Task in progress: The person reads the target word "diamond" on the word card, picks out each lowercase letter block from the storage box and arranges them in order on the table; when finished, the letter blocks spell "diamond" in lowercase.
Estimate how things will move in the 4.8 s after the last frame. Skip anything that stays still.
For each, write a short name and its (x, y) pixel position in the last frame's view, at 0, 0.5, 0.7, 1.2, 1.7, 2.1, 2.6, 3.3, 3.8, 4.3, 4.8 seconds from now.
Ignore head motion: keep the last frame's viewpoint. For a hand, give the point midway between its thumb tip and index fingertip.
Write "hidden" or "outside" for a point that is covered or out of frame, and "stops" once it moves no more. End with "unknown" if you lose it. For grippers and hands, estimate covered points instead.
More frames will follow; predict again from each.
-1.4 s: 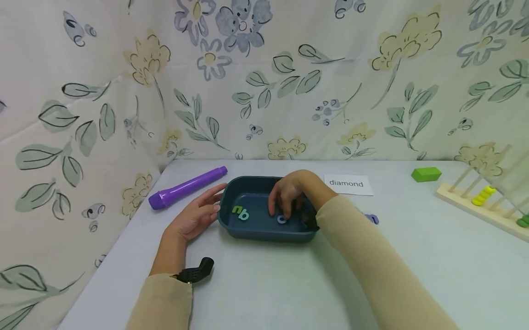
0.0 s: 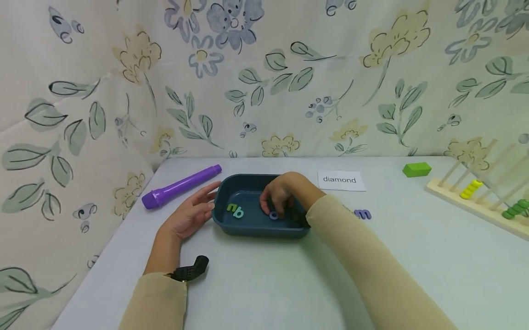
purple letter o block: (274, 215) (269, 214) (268, 211) (264, 198) (268, 187) (268, 184) (277, 179) (296, 176) (314, 179) (331, 181) (351, 185)
right hand: (274, 218) (268, 216) (268, 213) (266, 200) (267, 189) (267, 187) (274, 180) (294, 177) (311, 182) (328, 184) (349, 187)

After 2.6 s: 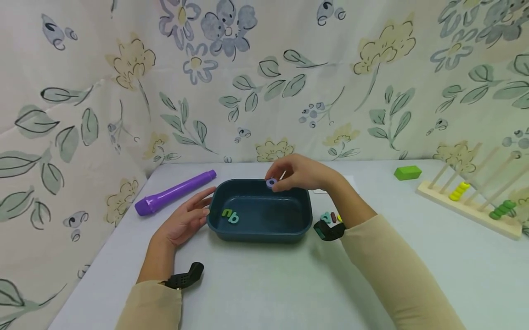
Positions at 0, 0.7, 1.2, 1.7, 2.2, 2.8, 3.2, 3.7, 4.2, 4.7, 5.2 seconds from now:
purple letter o block: (271, 183) (290, 180) (308, 182) (324, 184) (344, 187) (364, 197) (372, 200) (377, 204) (378, 207) (376, 208) (372, 215)
right hand: (269, 184) (288, 181) (305, 186) (322, 187) (342, 190) (363, 198) (370, 201) (375, 206) (377, 209) (376, 210) (371, 217)

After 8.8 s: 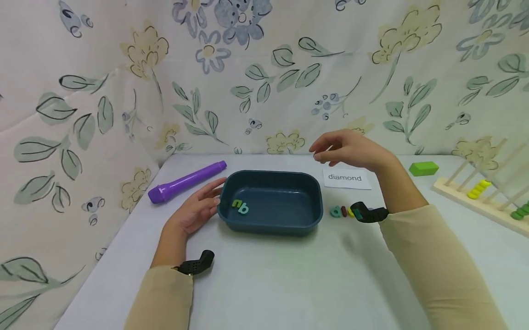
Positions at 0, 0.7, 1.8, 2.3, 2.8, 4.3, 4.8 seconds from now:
teal letter d block: (243, 209) (243, 209) (243, 209) (243, 209) (243, 209) (252, 214) (258, 216)
right hand: (313, 155) (279, 162) (252, 182) (245, 190) (240, 197) (244, 208) (245, 207)

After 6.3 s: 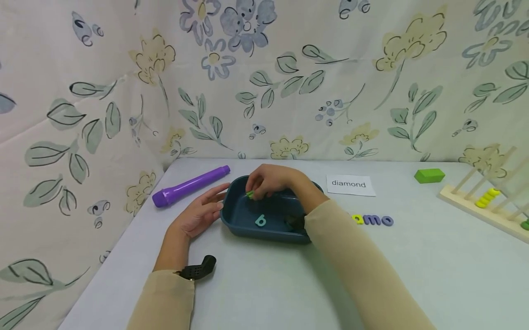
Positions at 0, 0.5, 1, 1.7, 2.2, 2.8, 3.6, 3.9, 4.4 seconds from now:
green letter n block: (250, 194) (254, 189) (257, 181) (275, 181) (286, 182) (298, 179) (299, 189) (303, 190) (311, 191)
right hand: (249, 197) (252, 191) (256, 181) (273, 186) (283, 187) (294, 178) (297, 189) (300, 192) (308, 193)

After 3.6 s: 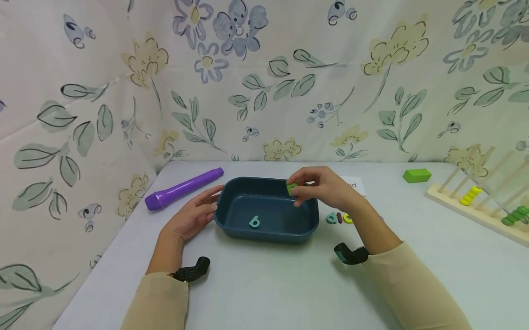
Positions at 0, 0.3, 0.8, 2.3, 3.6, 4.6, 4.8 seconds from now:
green letter n block: (292, 189) (295, 190) (304, 191) (347, 195) (387, 204) (391, 218) (391, 219)
right hand: (290, 189) (292, 192) (301, 193) (346, 198) (389, 207) (390, 220) (389, 222)

